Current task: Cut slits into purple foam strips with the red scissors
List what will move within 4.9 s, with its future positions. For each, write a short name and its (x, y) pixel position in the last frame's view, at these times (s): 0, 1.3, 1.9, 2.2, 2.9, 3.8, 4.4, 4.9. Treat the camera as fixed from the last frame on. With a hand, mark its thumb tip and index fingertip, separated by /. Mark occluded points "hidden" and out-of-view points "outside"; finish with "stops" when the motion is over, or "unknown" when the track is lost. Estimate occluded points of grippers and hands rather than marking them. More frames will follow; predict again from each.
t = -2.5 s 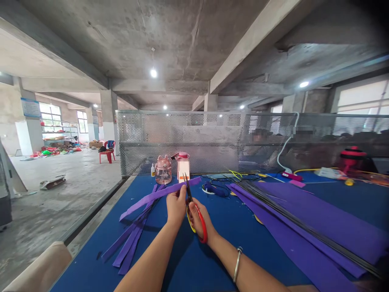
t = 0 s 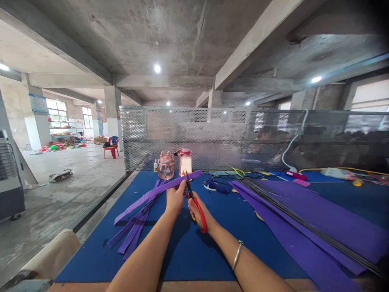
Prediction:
purple foam strip: (160, 189) (163, 185) (166, 184) (167, 185) (165, 186) (167, 187) stops

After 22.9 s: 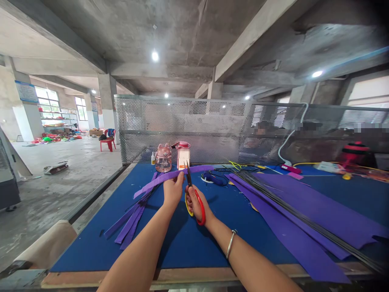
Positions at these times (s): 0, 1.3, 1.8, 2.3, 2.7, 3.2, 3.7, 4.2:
red-handled scissors: (191, 192) (212, 194) (219, 195) (204, 198) (208, 196) (216, 201) (203, 208) (202, 208)
purple foam strip: (173, 174) (194, 180) (174, 187) (179, 193) (181, 195) (177, 193) (181, 195) (183, 195)
left hand: (183, 171)/(185, 180) (195, 189)/(196, 191) (180, 186)/(180, 188) (184, 190)/(183, 199) (185, 193)/(185, 205) (180, 190)/(182, 200) (186, 195)/(184, 205) (187, 196)/(186, 206)
right hand: (190, 185)/(186, 193) (210, 188)/(205, 200) (210, 192)/(206, 194) (195, 199)/(195, 193) (202, 197)/(197, 194) (210, 206)/(210, 208) (195, 226)/(195, 208) (195, 223)/(193, 209)

